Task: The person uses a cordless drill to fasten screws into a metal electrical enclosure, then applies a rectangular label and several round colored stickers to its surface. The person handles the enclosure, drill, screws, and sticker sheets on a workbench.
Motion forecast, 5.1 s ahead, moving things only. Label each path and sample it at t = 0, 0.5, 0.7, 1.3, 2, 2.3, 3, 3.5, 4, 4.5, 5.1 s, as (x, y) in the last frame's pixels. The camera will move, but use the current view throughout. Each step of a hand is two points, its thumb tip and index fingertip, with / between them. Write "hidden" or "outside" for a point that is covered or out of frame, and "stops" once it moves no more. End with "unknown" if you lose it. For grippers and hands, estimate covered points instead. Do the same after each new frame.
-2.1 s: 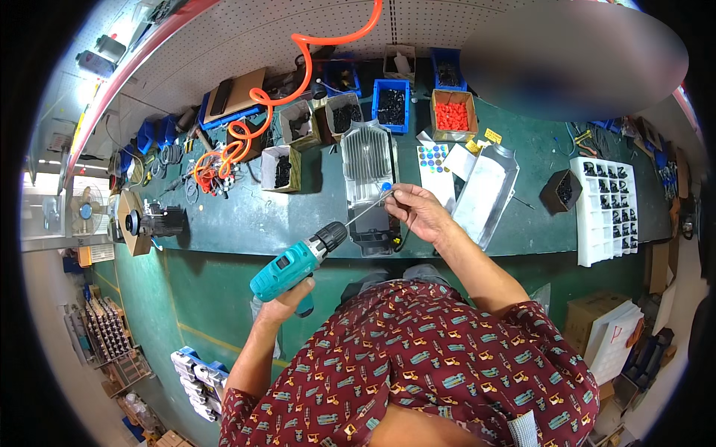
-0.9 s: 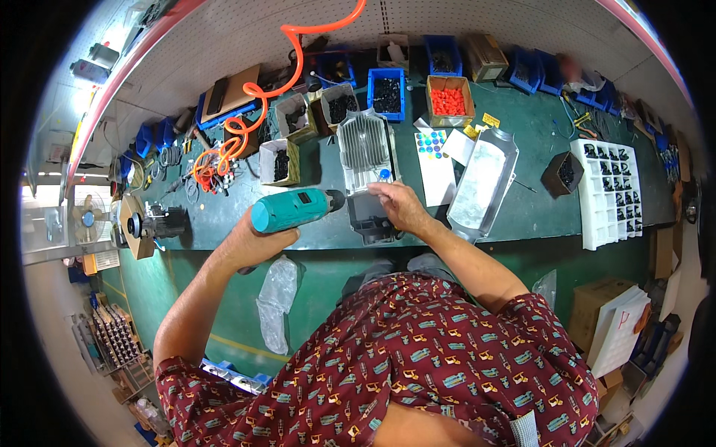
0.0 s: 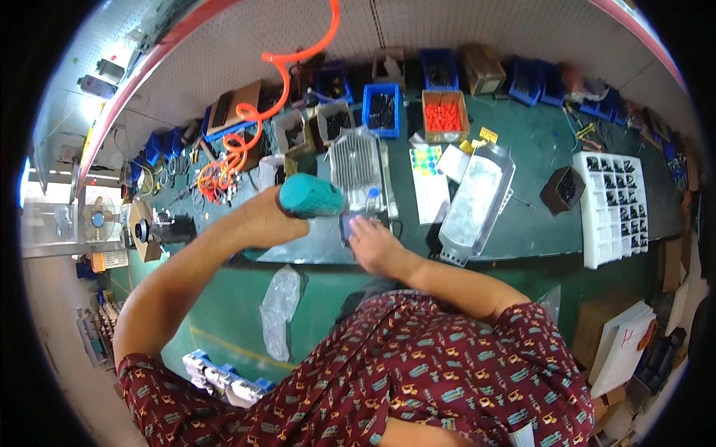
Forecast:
teal cordless drill: (310, 197) (276, 221) (288, 250) (322, 240) (295, 207) stops
small red plastic clip: hidden hidden hidden hidden (373, 156) (359, 180) (337, 164) (337, 158) (335, 157) (334, 160) (329, 152)
left hand: (307, 225)/(315, 206) (288, 251)/(285, 232) (288, 269)/(282, 249) (313, 251)/(315, 230) (351, 174)/(352, 157) (358, 188)/(359, 177) (339, 165)/(339, 170) (341, 157)/(342, 161) (336, 159)/(336, 166) (334, 165)/(329, 168) (321, 175)/(320, 168)
right hand: (359, 249)/(355, 234) (365, 244)/(359, 232) (416, 157)/(415, 153) (446, 124)/(446, 122) (380, 160)/(380, 154) (367, 181)/(367, 177) (344, 165)/(348, 161) (344, 165)/(345, 157) (446, 132)/(447, 129) (451, 130)/(453, 129) (453, 127)/(453, 128)

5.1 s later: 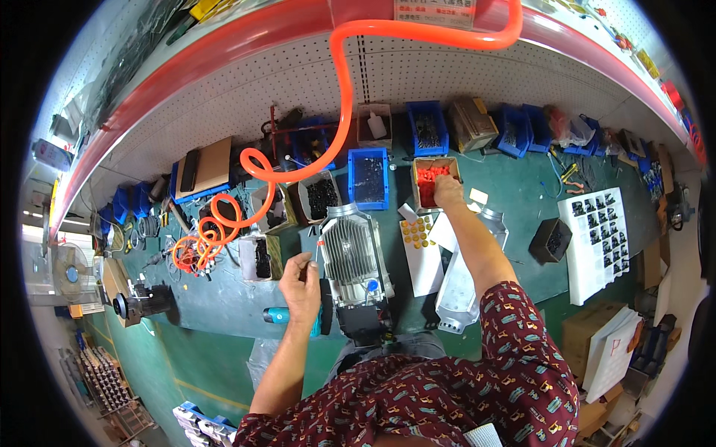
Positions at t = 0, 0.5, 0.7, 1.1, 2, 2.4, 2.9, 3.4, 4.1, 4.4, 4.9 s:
small red plastic clip: hidden (412, 207) (398, 243) (388, 264) (383, 286) (382, 284) (377, 263) (370, 231) stops
left hand: (312, 265)/(310, 257) (359, 264)/(356, 251) (387, 255)/(384, 238) (385, 267)/(384, 257) (386, 288)/(388, 279) (379, 287)/(380, 276) (370, 270)/(368, 263) (361, 238)/(355, 232) (322, 308)/(321, 302) (322, 302)/(322, 298) (326, 323)/(326, 319)
right hand: (439, 187)/(439, 186) (419, 202)/(417, 191) (405, 240)/(402, 219) (395, 261)/(391, 241) (391, 277)/(393, 273) (387, 279)/(386, 272) (377, 263)/(381, 253) (369, 230)/(373, 227) (376, 229)/(378, 228) (379, 224)/(384, 224) (400, 247)/(400, 250)

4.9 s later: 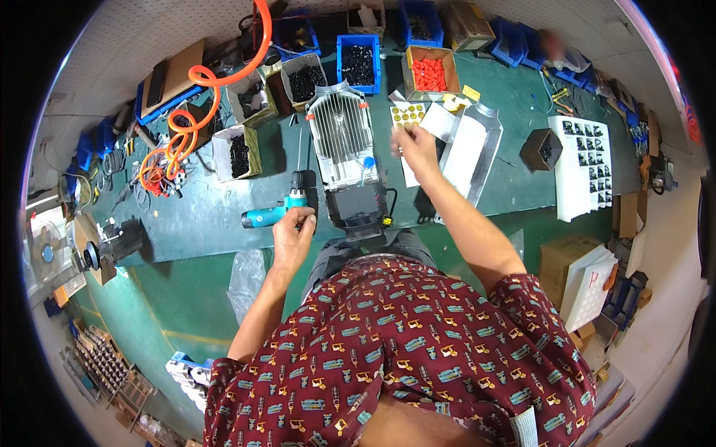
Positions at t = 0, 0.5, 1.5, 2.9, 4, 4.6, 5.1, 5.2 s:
silver metal enclosure cover: (469, 156) (469, 156) (469, 156) (476, 154) (331, 159) (336, 161) stops
left hand: (312, 218)/(311, 213) (372, 240)/(365, 218) (338, 223)/(328, 214) (428, 225)/(434, 220) (362, 237)/(322, 239) (369, 235)/(334, 238) stops
right hand: (392, 130)/(392, 135) (377, 224)/(381, 216) (378, 226)/(370, 215) (525, 100)/(524, 100) (312, 73)/(301, 72) (306, 85)/(301, 86) stops

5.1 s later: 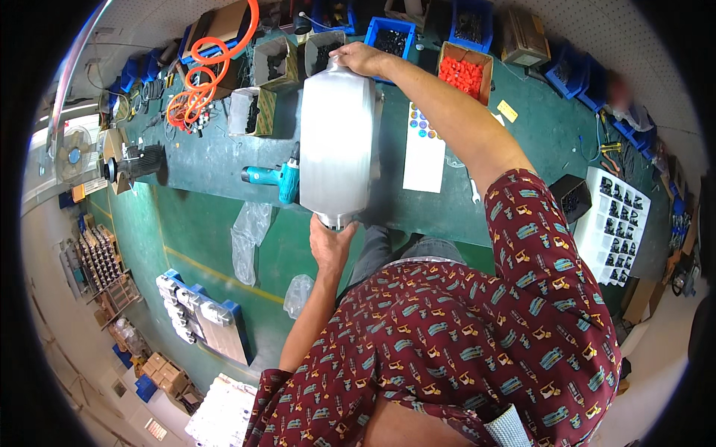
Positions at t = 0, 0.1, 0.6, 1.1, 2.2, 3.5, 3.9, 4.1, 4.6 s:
teal cordless drill: (285, 179) (285, 179) (285, 179) (285, 179) (285, 179) (285, 179) (285, 179) (288, 181) (241, 192)
left hand: (354, 224)/(322, 211) (353, 225)/(320, 212) (354, 224)/(322, 213) (355, 225)/(323, 217) (350, 228)/(323, 216) (289, 194)/(294, 172) (294, 188)/(301, 167) (296, 180)/(302, 163) (254, 202)/(251, 179)
right hand: (331, 62)/(329, 58) (331, 62)/(328, 59) (331, 62)/(327, 58) (328, 41)/(344, 59) (334, 55)/(344, 67) (361, 62)/(362, 57) (364, 59)/(367, 53) (332, 33)/(333, 38) (395, 69)/(390, 75)

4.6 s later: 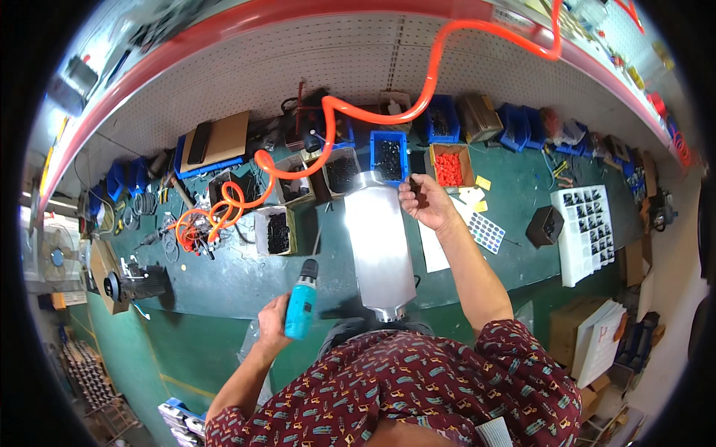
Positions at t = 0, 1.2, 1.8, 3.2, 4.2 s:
teal cordless drill: (301, 306) (352, 222) (412, 143) (405, 158) (386, 190)
handful of black screws: (417, 192) (411, 206) hidden hidden (421, 193)
left hand: (300, 317)/(293, 296) (337, 255)/(333, 246) (375, 180)/(378, 162) (370, 192)/(367, 175) (360, 223)/(352, 205)
right hand: (413, 176)/(410, 181) (413, 202)/(407, 199) (390, 198)/(380, 192) (344, 180)/(354, 181) (421, 184)/(415, 183)

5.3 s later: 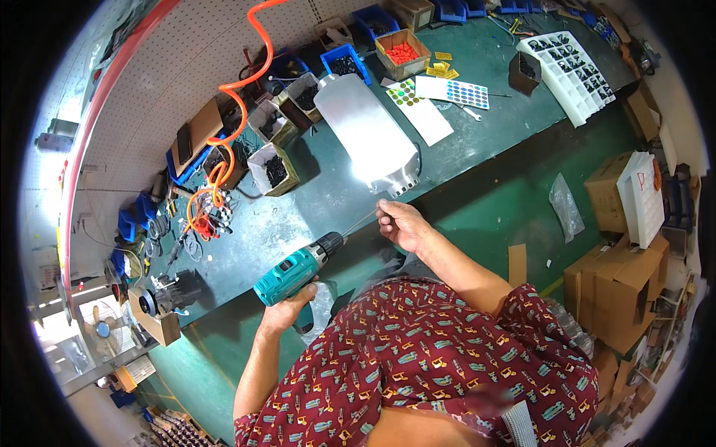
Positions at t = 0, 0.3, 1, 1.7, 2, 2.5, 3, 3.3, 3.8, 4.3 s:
teal cordless drill: (292, 274) (302, 279) (298, 230) (349, 173) (333, 172) (328, 198) (334, 200) (347, 208) (400, 133) (401, 137)
handful of black screws: (384, 215) (379, 217) hidden hidden hidden (430, 184) (433, 182) (430, 182) hidden hidden
left hand: (313, 289)/(311, 276) (316, 287)/(311, 273) (316, 250)/(313, 231) (337, 200)/(336, 183) (334, 205)/(336, 180) (348, 224)/(344, 208) (355, 224)/(350, 210) (359, 225)/(356, 215) (386, 154)/(387, 139) (388, 162)/(395, 143)
right hand: (381, 201)/(380, 207) (374, 198)/(374, 205) (391, 191)/(393, 196) (393, 191)/(401, 191) (413, 200)/(410, 196) (434, 174)/(427, 172) (437, 171)/(429, 172) (430, 170)/(425, 172) (416, 172)/(410, 166) (446, 163)/(440, 163)

